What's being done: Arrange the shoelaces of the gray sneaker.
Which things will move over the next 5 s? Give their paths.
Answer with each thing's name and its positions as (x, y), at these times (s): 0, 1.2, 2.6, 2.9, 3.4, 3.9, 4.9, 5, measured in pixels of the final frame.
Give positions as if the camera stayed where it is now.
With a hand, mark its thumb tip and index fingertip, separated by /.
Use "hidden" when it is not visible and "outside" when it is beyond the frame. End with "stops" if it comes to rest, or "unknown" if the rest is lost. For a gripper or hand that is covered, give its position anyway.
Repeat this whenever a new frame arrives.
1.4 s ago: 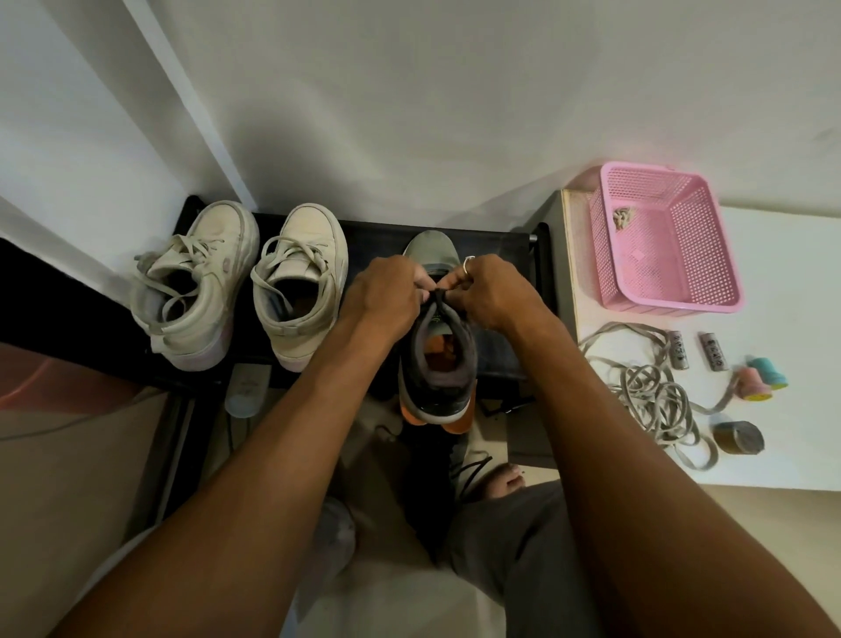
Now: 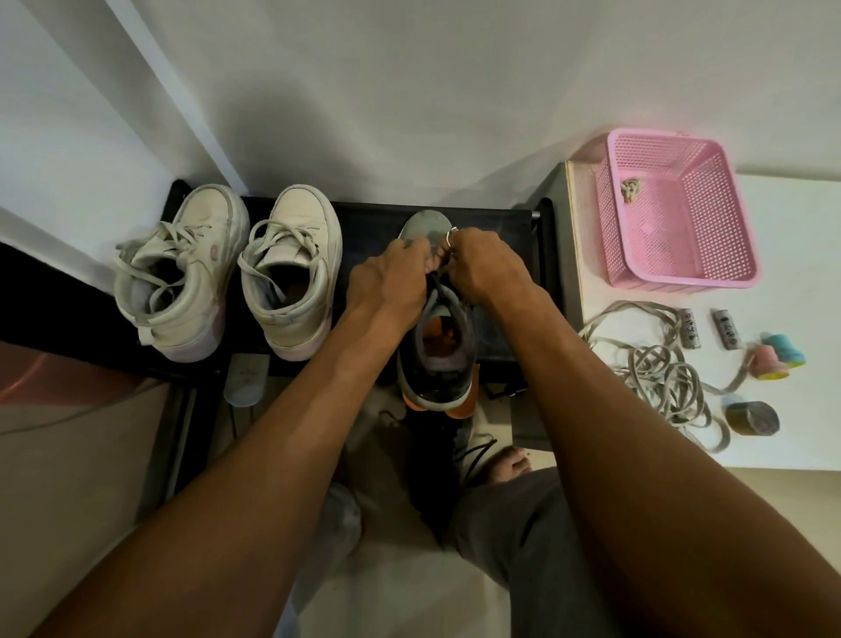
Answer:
gray sneaker with black laces: (436, 312) (439, 309) (440, 301) (435, 298) (445, 303) stops
left hand: (425, 266)/(422, 262) (418, 253)/(424, 251) (399, 285)/(397, 274) (393, 283)/(389, 266) (433, 284)/(427, 262) (414, 268)/(425, 266) (436, 263)/(422, 251) (433, 261)/(421, 252)
right hand: (456, 266)/(440, 265) (453, 257)/(439, 254) (484, 290)/(485, 293) (481, 290)/(486, 287) (464, 298)/(449, 292) (445, 276)/(443, 267) (434, 257)/(450, 249) (441, 261)/(451, 248)

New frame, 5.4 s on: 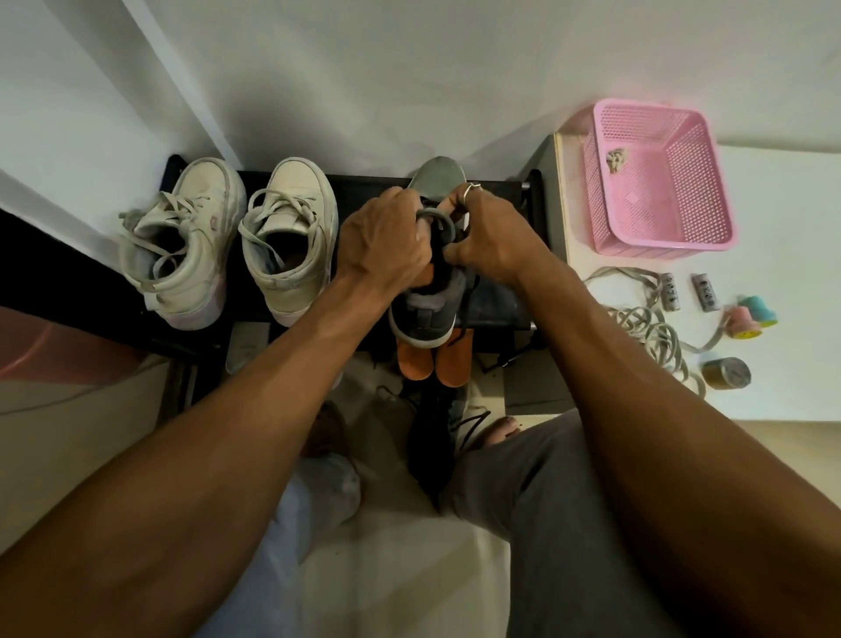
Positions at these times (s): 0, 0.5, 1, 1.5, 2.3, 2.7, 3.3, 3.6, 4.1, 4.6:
left hand: (418, 211)/(412, 209) (420, 212)/(417, 206) (408, 210)/(417, 199) (430, 215)/(418, 203) (428, 229)/(395, 245) (424, 252)/(403, 249) (415, 233)/(389, 253) (427, 244)/(408, 272) (425, 210)/(427, 228) (429, 158)/(417, 179)
right hand: (447, 254)/(442, 224) (422, 222)/(442, 224) (432, 257)/(454, 225) (431, 222)/(441, 215) (424, 211)/(444, 218) (426, 197)/(450, 208) (418, 215)/(453, 242) (429, 245)/(470, 269) (443, 187)/(458, 222) (436, 181)/(442, 190)

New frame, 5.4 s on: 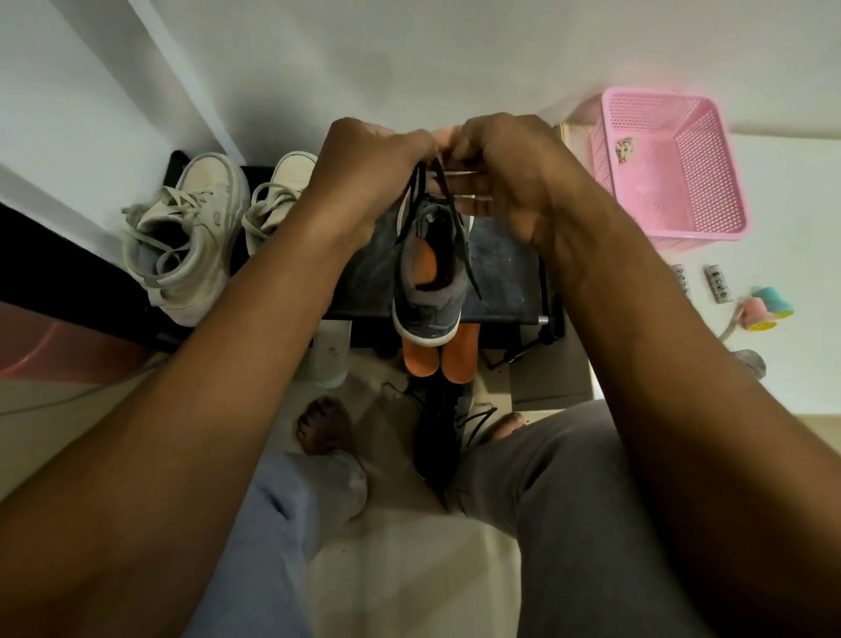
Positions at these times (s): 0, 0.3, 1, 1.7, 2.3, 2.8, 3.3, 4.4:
left hand: (441, 136)/(419, 163) (426, 136)/(416, 153) (421, 137)/(412, 147) (425, 134)/(418, 147) (437, 160)/(418, 177) (452, 228)/(446, 243) (457, 275)/(424, 267) (435, 233)/(425, 253)
right hand: (463, 159)/(437, 153) (445, 163)/(424, 170) (432, 116)/(425, 133) (432, 153)/(419, 178) (470, 174)/(457, 192) (438, 212)/(447, 236) (436, 255)/(451, 268) (446, 229)/(459, 250)

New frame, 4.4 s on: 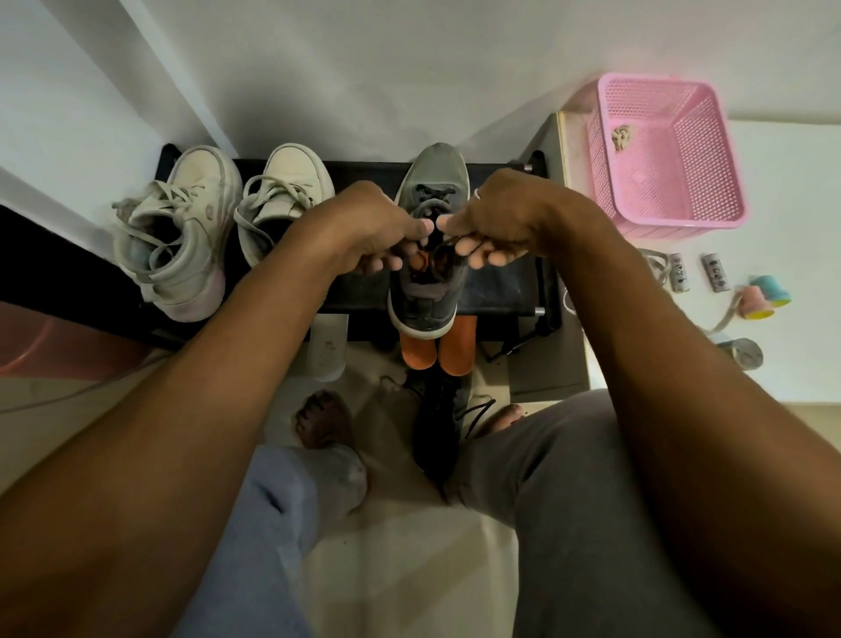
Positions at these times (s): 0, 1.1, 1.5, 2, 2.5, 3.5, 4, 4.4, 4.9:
gray sneaker with black laces: (430, 241) (429, 241) (410, 241) (381, 243) (387, 233) (383, 227) stops
gray sneaker with black laces: (439, 424) (439, 424) (439, 424) (439, 424) (439, 424) (439, 424) (439, 424) (434, 434) (429, 447)
left hand: (429, 225)/(419, 245) (427, 256)/(386, 243) (386, 250)/(378, 248) (356, 245)/(347, 246) (348, 236)/(347, 232) (455, 376)/(436, 372) unknown
right hand: (440, 220)/(453, 241) (439, 257)/(459, 244) (437, 251)/(444, 238) (400, 246)/(415, 227) (406, 238)/(418, 225) (470, 357)/(479, 369) unknown

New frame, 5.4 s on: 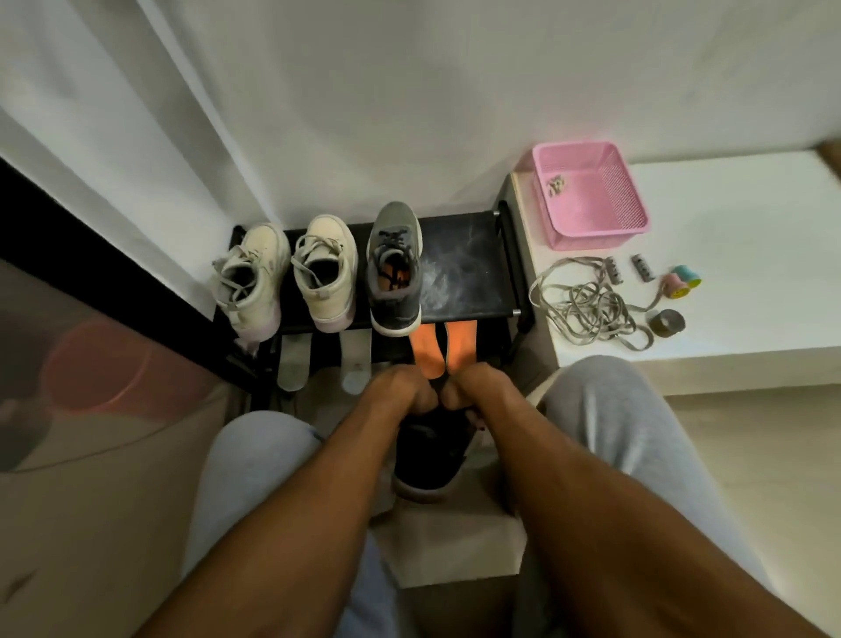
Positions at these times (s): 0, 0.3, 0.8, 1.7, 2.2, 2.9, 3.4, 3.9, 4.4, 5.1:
gray sneaker with black laces: (435, 441) (442, 404) (489, 279) (473, 278) (475, 272) (480, 274) (480, 276) (473, 275) stops
left hand: (436, 405)/(417, 409) (437, 363)/(419, 374) (471, 222)/(442, 243) (463, 240)/(463, 252) (453, 240)/(450, 249) (463, 248)/(477, 245) (470, 252)/(475, 254) (459, 251)/(460, 252) (458, 252)/(449, 254) (453, 255)/(462, 244)
right hand: (457, 402)/(462, 406) (464, 367)/(475, 374) (499, 226)/(522, 242) (481, 245)/(475, 250) (493, 241)/(492, 248) (489, 252)/(473, 249) (484, 251)/(480, 249) (474, 250)/(469, 253) (488, 250)/(487, 265) (482, 248)/(473, 246)

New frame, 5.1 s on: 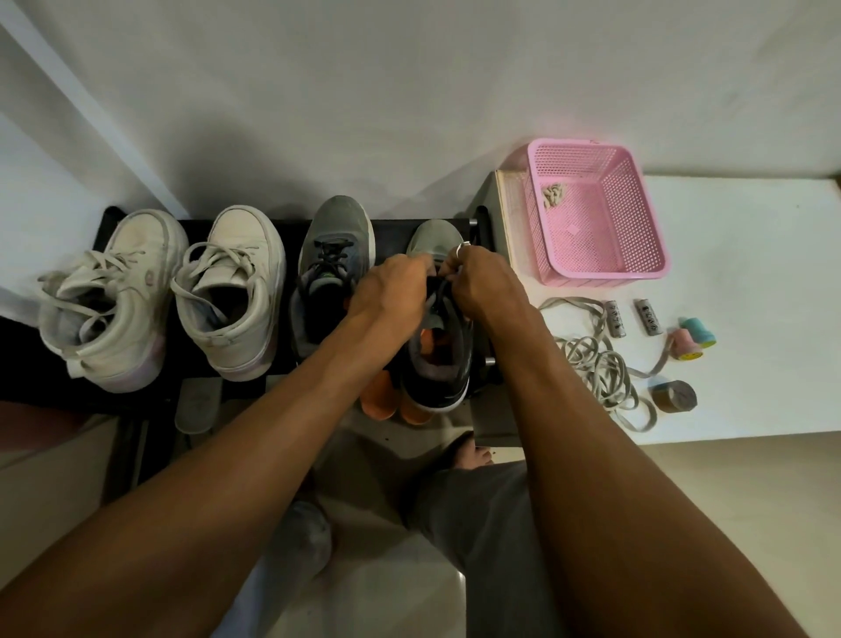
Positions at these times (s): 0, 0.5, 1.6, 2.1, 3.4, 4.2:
left hand: (414, 284)/(428, 269) (418, 278)/(427, 265) (405, 266)/(414, 249) (433, 297)/(424, 274) (409, 288)/(387, 293) (405, 264)/(382, 281)
right hand: (453, 279)/(441, 273) (460, 276)/(450, 289) (459, 274)/(457, 262) (460, 307)/(458, 310) (436, 319)/(446, 290) (430, 252)/(432, 253)

